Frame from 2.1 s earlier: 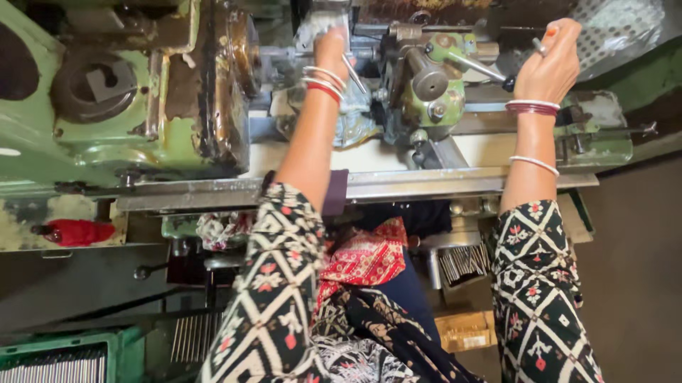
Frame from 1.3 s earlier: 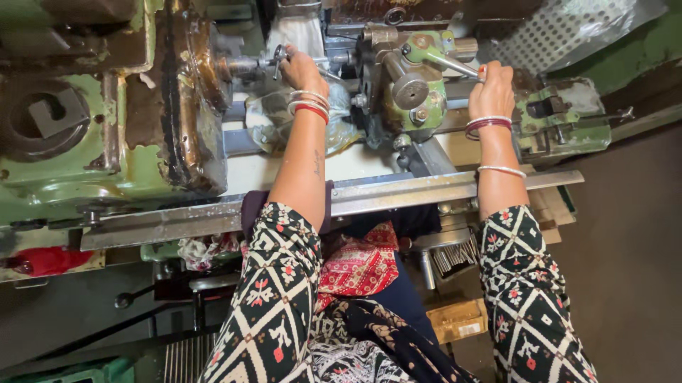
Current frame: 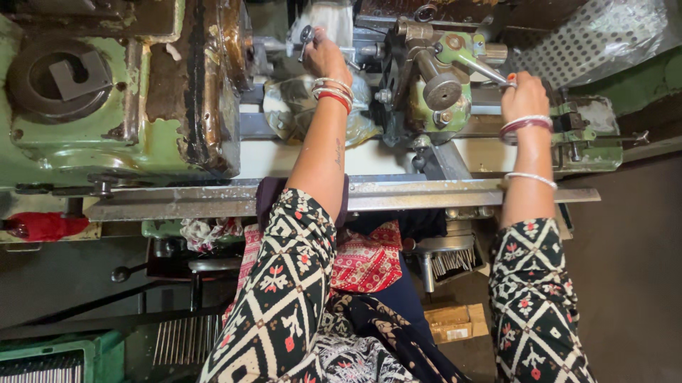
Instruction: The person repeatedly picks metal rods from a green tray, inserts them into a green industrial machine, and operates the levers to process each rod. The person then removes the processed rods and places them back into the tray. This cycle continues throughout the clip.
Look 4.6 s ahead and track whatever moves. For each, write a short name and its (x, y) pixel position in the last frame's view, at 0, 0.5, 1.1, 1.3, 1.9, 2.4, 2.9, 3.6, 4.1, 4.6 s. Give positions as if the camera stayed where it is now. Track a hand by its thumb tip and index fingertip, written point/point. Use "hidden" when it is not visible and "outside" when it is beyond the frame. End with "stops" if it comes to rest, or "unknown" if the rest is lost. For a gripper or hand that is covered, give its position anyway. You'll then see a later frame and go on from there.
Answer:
steel lever with black ball knob: (482, 67) (481, 76) (479, 83) (474, 84) (482, 80) stops
small round steel clamp: (307, 36) (296, 62) (291, 58) (290, 59) (285, 56) hidden hidden hidden hidden hidden
small round steel clamp: hidden hidden hidden hidden hidden (287, 70) (177, 284) (186, 274) (247, 233) (251, 228)
thin steel rod: (342, 60) (330, 74) (323, 59) (323, 60) (320, 57) (320, 57) hidden hidden hidden hidden
thin steel rod: (346, 49) (340, 61) (333, 74) (331, 75) (308, 81) (277, 89) hidden hidden (196, 333) hidden
left hand: (312, 14)/(321, 26) (296, 37)/(307, 49) (283, 33)/(300, 30) (283, 32)/(298, 32) (320, 28)/(319, 41) (301, 82)/(273, 59) (189, 283)/(170, 284) (194, 273)/(180, 267) (194, 335)/(191, 324) outside
right hand: (511, 74)/(513, 69) (507, 84)/(509, 80) (503, 105)/(507, 101) (498, 110)/(500, 101) (655, 193)/(661, 179) (503, 222)/(506, 206) (253, 255)/(259, 264) (207, 262)/(206, 265) (263, 230)/(263, 230) (267, 225)/(268, 225)

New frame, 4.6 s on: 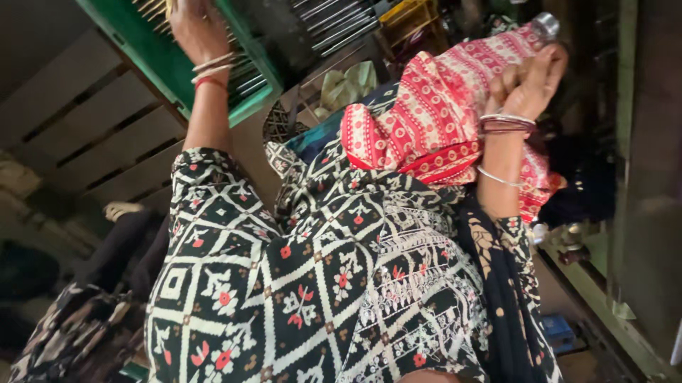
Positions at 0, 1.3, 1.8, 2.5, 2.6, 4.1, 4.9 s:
small round steel clamp: (545, 27) (502, 19) (515, 24) (535, 30) (542, 33) (629, 178) outside
thin steel rod: hidden hidden hidden (470, 70) (474, 71) (663, 182) outside
left hand: (209, 4)/(206, 3) (245, 61)/(243, 60) outside (527, 52)/(555, 15) (531, 52)/(552, 21) (678, 199)/(663, 162) outside
right hand: (554, 49)/(549, 47) (523, 34)/(516, 35) (487, 12)/(477, 10) (530, 43)/(515, 50) (540, 52)/(526, 52) (590, 217)/(583, 211) outside

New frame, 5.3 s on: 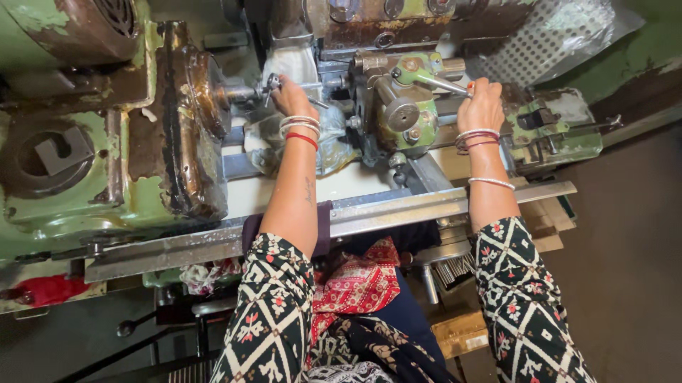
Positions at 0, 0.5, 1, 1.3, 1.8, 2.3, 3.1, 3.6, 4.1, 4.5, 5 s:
steel lever with black ball knob: (442, 84) (446, 83) (446, 82) (446, 83) (445, 83) (445, 82) (437, 93) (448, 97) stops
small round steel clamp: (259, 91) hidden hidden hidden hidden hidden hidden hidden (261, 112) (111, 345) (185, 342)
small round steel clamp: (274, 82) (271, 81) (272, 81) (271, 81) (272, 78) (269, 89) (260, 91) (257, 91) hidden hidden hidden
thin steel rod: (306, 86) (306, 86) (306, 86) (306, 86) (306, 86) (301, 94) (295, 105) hidden hidden hidden outside
thin steel rod: (310, 100) (310, 95) (309, 95) (308, 96) (304, 97) (301, 99) (289, 89) (289, 85) (289, 85) (289, 85) hidden
left hand: (274, 67)/(279, 72) (271, 65)/(276, 73) (271, 66)/(277, 76) (271, 66)/(276, 76) (275, 62)/(281, 69) (265, 68)/(277, 75) (252, 68)/(266, 65) (296, 69)/(292, 73) (285, 115)/(250, 93) (120, 323)/(110, 330) (196, 347)/(172, 342)
right hand: (470, 83)/(475, 84) (471, 91)/(475, 83) (471, 94)/(475, 82) (471, 94)/(475, 83) (471, 87)/(473, 81) (468, 89)/(468, 87) (465, 108)/(464, 99) (618, 147)/(621, 133) (480, 211)/(480, 201) (313, 279)/(311, 275) (205, 319)/(213, 325)

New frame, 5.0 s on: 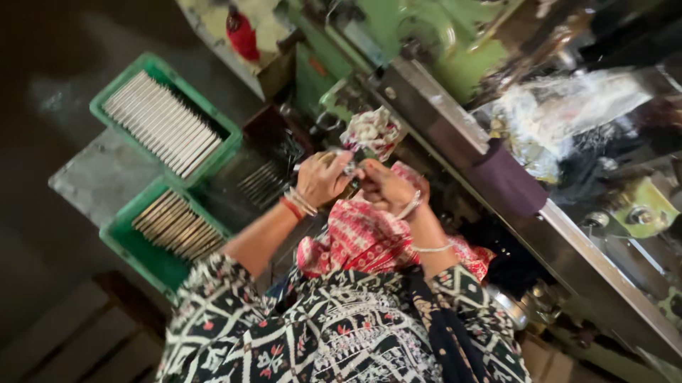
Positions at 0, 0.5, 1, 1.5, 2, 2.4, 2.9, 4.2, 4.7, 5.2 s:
small round steel clamp: (350, 167) (366, 172) (413, 172) (417, 170) (411, 171) (396, 165) (395, 162) (314, 147) (317, 152) (396, 171)
thin steel rod: (320, 168) (306, 187) (297, 200) hidden hidden hidden hidden hidden hidden hidden
small metal key: hidden hidden (413, 181) (416, 180) hidden hidden hidden hidden hidden (562, 298)
left hand: (354, 177)/(351, 159) (359, 182)/(351, 174) (291, 199)/(294, 193) (198, 240)/(199, 234) (227, 252)/(225, 243) (257, 158)/(258, 149) (399, 168)/(402, 157) (340, 140)/(321, 153) (340, 145)/(319, 160) (421, 169)/(395, 173)
right hand: (366, 169)/(364, 177) (397, 161)/(394, 163) (419, 180)/(417, 184) (423, 182)/(418, 183) (418, 178)/(416, 190) (405, 171)/(404, 183) (419, 169)/(409, 180) (470, 227)/(464, 232) (493, 251)/(485, 254) (556, 293)/(548, 293)

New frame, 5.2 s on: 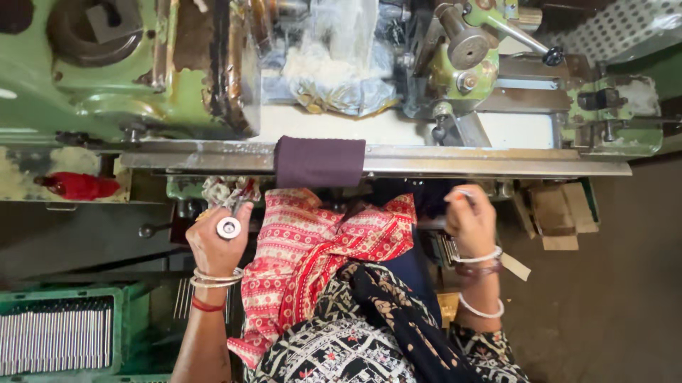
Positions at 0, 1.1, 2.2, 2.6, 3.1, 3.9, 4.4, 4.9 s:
small round steel clamp: (228, 228) (340, 7) outside outside outside outside outside (320, 4)
thin steel rod: hidden (369, 10) (369, 10) (369, 10) (369, 10) (369, 10) (364, 21) (360, 31)
thin steel rod: hidden (376, 35) (369, 26) (371, 27) (372, 26) (368, 22) (358, 10) (356, 20)
left hand: (249, 204)/(230, 228) outside outside outside outside outside outside outside
right hand: (455, 196)/(451, 199) (543, 48)/(549, 40) (547, 54)/(553, 40) (549, 48)/(553, 38) (551, 52)/(556, 40) (547, 49)/(548, 47) (539, 63)/(544, 63) (553, 48)/(553, 35)

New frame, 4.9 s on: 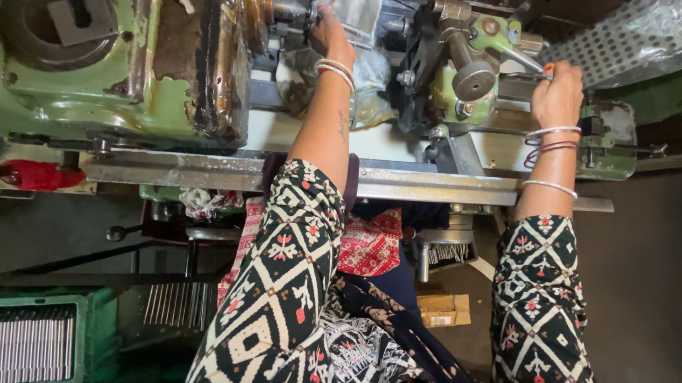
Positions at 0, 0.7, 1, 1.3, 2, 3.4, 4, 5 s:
steel lever with black ball knob: (522, 59) (507, 66) (505, 65) (515, 62) (517, 63) hidden hidden hidden
small round steel clamp: (317, 10) (309, 12) (306, 13) (303, 13) (315, 17) hidden hidden hidden
small round steel clamp: hidden hidden hidden hidden (373, 31) (214, 260) (262, 177) (269, 190)
thin steel rod: (357, 44) (354, 38) (353, 36) (352, 38) hidden (132, 296) (192, 277) hidden
thin steel rod: (353, 30) (349, 22) (347, 19) (345, 21) (339, 19) hidden hidden hidden
right hand: (546, 78)/(547, 65) (529, 96)/(532, 89) (529, 100)/(528, 88) (544, 93)/(544, 74) (500, 204)/(503, 196) (211, 245)/(216, 254) (277, 190)/(275, 192) (282, 197)/(282, 199)

